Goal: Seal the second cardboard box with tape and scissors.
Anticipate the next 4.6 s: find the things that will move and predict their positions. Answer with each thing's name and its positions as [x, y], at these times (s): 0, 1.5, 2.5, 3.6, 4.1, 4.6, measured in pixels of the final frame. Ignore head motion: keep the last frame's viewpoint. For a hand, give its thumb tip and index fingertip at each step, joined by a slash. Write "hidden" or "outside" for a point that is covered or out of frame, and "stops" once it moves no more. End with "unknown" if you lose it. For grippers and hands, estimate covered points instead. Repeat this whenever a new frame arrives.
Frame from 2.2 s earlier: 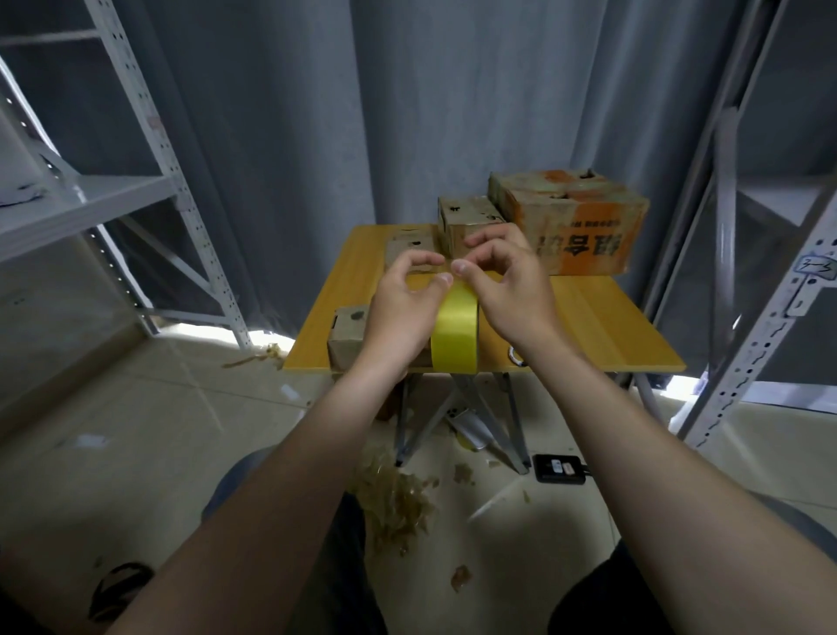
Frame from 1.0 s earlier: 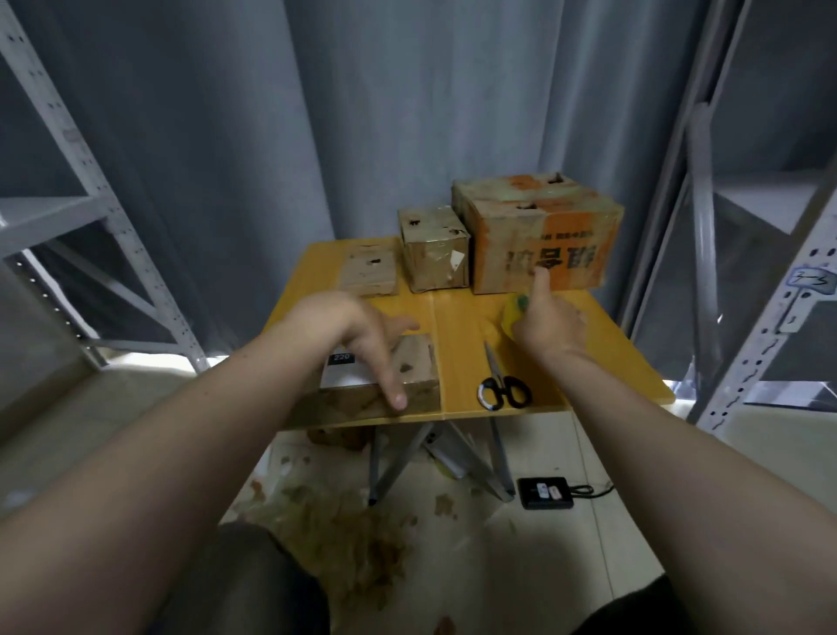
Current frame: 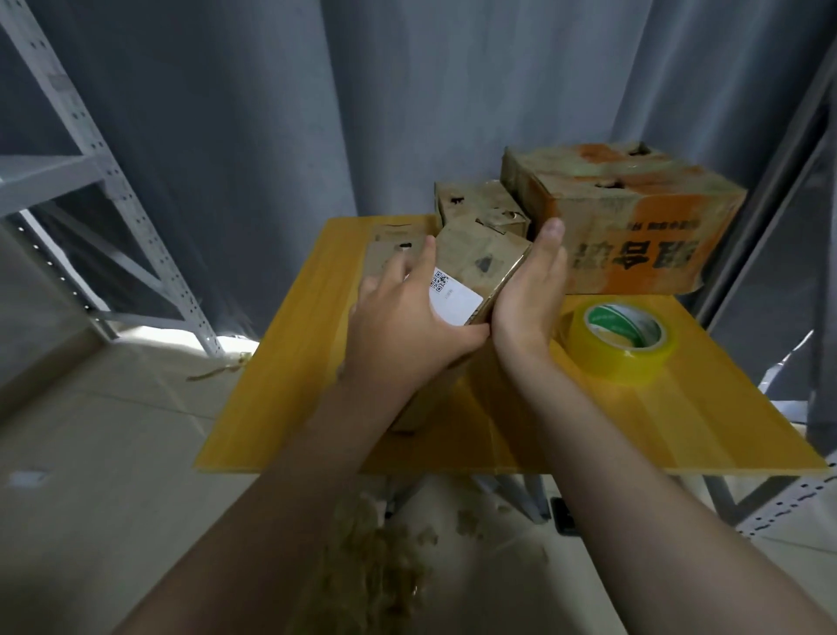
long cardboard box with white labels: [451, 308] [506, 302] [464, 287] [490, 312] [464, 309] [453, 315]
left hand: [492, 322]/[424, 231] [543, 317]/[514, 231] [473, 273]/[432, 218] [527, 321]/[448, 203] [469, 289]/[480, 240] [454, 288]/[436, 245]
right hand: [556, 225]/[520, 241] [618, 220]/[560, 230] [553, 195]/[511, 215] [596, 188]/[585, 252] [569, 172]/[506, 201] [558, 204]/[524, 227]

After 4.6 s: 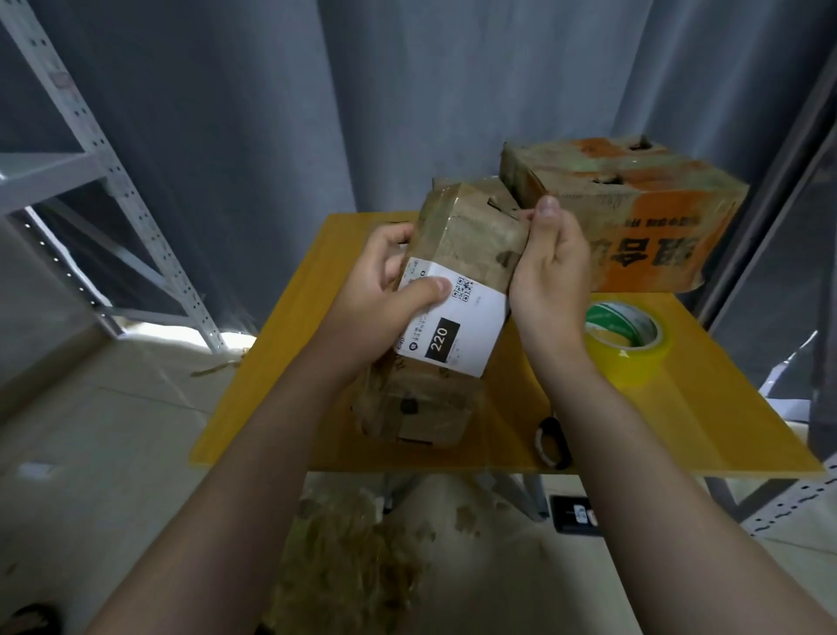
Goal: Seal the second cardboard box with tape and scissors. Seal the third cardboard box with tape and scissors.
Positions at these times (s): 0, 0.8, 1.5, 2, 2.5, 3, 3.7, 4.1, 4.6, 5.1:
long cardboard box with white labels: [445, 314] [301, 263] [313, 255] [316, 237] [329, 243] stops
flat cardboard box with two holes: [388, 253] [388, 253] [388, 253] [382, 248] [383, 292] [397, 342] [426, 227] [437, 236] [425, 247] [393, 265]
left hand: [443, 287]/[427, 244] [264, 254]/[285, 264] [293, 287]/[310, 267] [311, 263]/[304, 250] [339, 312]/[335, 293] [371, 332]/[370, 350] [415, 287]/[378, 249] [426, 296]/[390, 258] [414, 277]/[377, 257] [402, 270]/[350, 253]
right hand: [550, 203]/[516, 225] [321, 270]/[311, 312] [314, 283]/[311, 277] [352, 254]/[371, 239] [369, 325]/[383, 309] [416, 337]/[429, 348] [449, 265]/[478, 233] [462, 282]/[489, 250] [455, 289]/[478, 253] [437, 309]/[456, 265]

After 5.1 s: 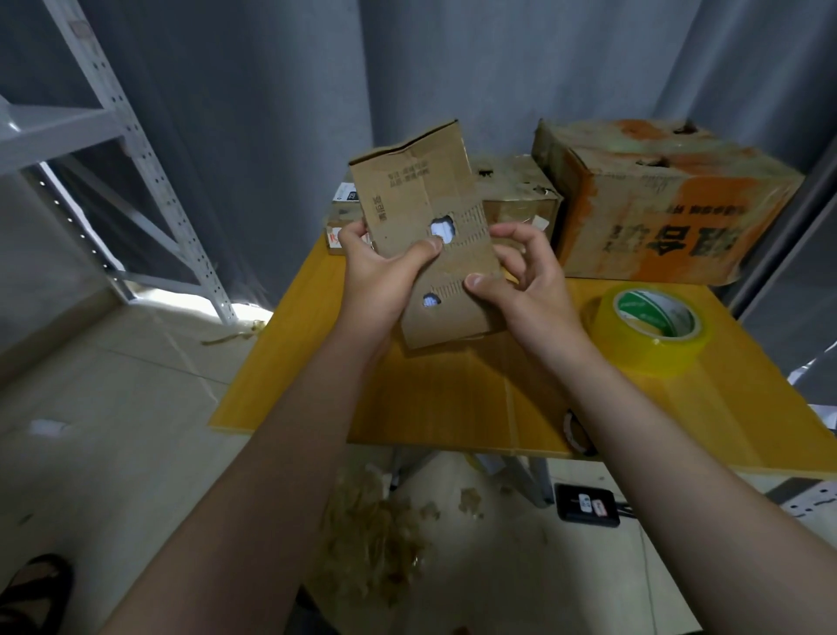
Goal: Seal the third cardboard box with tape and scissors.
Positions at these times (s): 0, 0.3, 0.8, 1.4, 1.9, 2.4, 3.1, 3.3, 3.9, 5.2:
yellow packing tape roll: [650, 329] [650, 329] [650, 329] [650, 329] [626, 321] [518, 248] [481, 316] [463, 351] [431, 519] outside
flat cardboard box with two holes: [429, 236] [429, 240] [458, 240] [433, 326] [447, 347] [414, 387] stops
left hand: [435, 243]/[381, 223] [436, 247]/[383, 228] [454, 301]/[417, 232] [413, 307]/[410, 271] [452, 353]/[469, 321] [542, 243]/[528, 230] [507, 269]/[462, 319] [494, 309]/[426, 369] [466, 439]/[444, 471] [448, 555]/[423, 572]
right hand: [469, 285]/[491, 241] [467, 286]/[488, 244] [486, 273]/[513, 242] [528, 299]/[536, 276] [625, 329]/[621, 290] [527, 211]/[547, 165] [496, 179]/[509, 192] [479, 217]/[482, 226] [459, 225]/[459, 234] [442, 327]/[446, 342]

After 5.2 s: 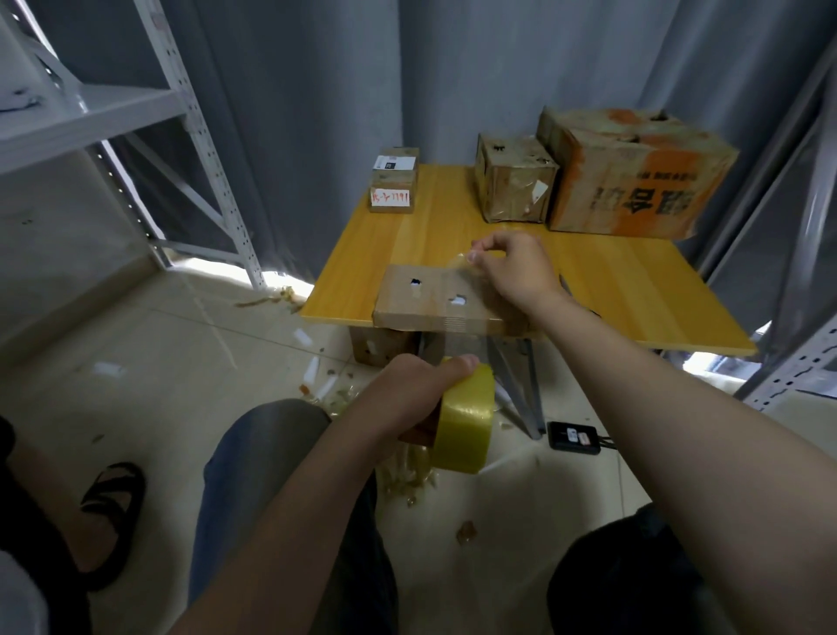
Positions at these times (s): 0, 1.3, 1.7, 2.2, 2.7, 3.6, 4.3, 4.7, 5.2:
yellow packing tape roll: [462, 415] [451, 395] [453, 392] [463, 384] [464, 394] [458, 398] [459, 408] [452, 411] [452, 419]
black-handled scissors: [575, 299] [575, 299] [575, 299] [575, 299] [582, 310] [417, 229] [414, 235] [413, 235] [515, 332]
left hand: [479, 358]/[459, 387] [460, 340]/[449, 372] [456, 344]/[455, 353] [459, 338]/[460, 343] [457, 340]/[459, 346] [461, 341]/[459, 346] [457, 357]/[468, 358] [449, 352]/[455, 360] [458, 362]/[456, 363]
right hand: [469, 249]/[472, 259] [449, 262]/[447, 256] [445, 261]/[451, 269] [506, 260]/[501, 265] [582, 311]/[600, 318] [424, 256]/[419, 258] [425, 261]/[423, 259] [423, 261]/[424, 259] [526, 359]/[530, 360]

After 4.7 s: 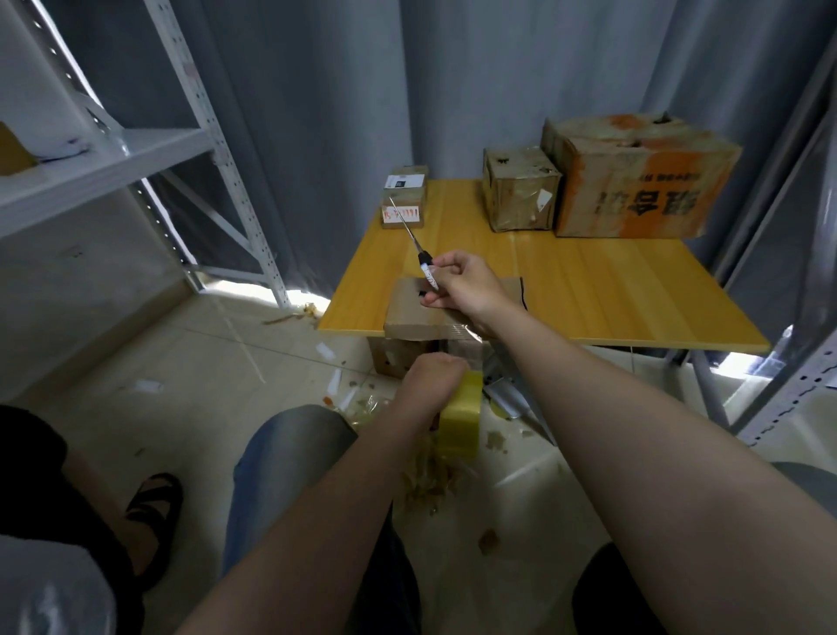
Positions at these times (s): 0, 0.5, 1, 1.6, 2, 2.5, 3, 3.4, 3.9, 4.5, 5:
yellow packing tape roll: [460, 414] [458, 418] [463, 419] [462, 421] [461, 417] [461, 418] [464, 424] [455, 414] [451, 429] [485, 419] [484, 436]
black-handled scissors: [418, 249] [515, 334] [519, 353] [509, 351] [506, 350] [506, 358] [502, 359] [496, 350] [486, 353] [576, 304] [576, 309]
left hand: [458, 358]/[464, 366] [466, 367]/[465, 369] [472, 369]/[469, 370] [470, 371]/[467, 374] [471, 369]/[470, 371] [469, 365]/[466, 366] [471, 372]/[471, 374] [465, 362]/[464, 363] [473, 379]/[465, 382] [511, 375]/[509, 382] [514, 391]/[506, 400]
right hand: [429, 272]/[430, 271] [528, 361]/[534, 362] [538, 382]/[544, 372] [525, 374]/[536, 369] [519, 373]/[532, 370] [516, 380]/[528, 377] [509, 383]/[526, 376] [502, 369]/[515, 365] [491, 368]/[497, 370] [577, 307]/[602, 302] [421, 264]/[437, 283]

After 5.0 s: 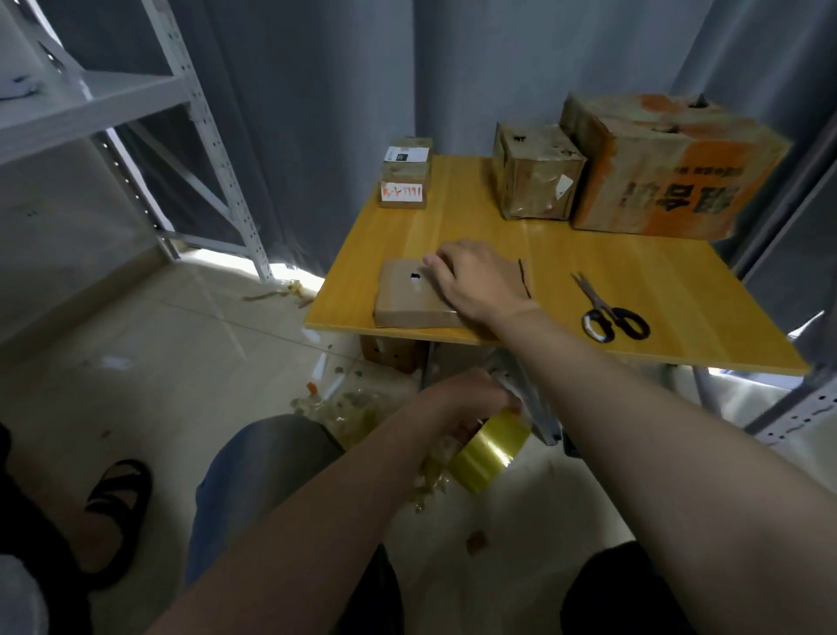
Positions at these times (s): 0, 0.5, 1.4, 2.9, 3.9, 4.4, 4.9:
yellow packing tape roll: [488, 450] [488, 459] [467, 464] [486, 367] [483, 402] [468, 409] [471, 421]
left hand: [524, 403]/[513, 412] [525, 413]/[516, 418] [504, 414]/[495, 425] [502, 326]/[491, 308] [483, 352]/[482, 354] [496, 363]/[494, 360] [472, 358]/[479, 370]
right hand: [428, 254]/[443, 275] [409, 312]/[444, 288] [458, 323]/[458, 303] [477, 269]/[480, 274] [479, 218]/[482, 228] [489, 211]/[490, 224] [461, 211]/[464, 222]

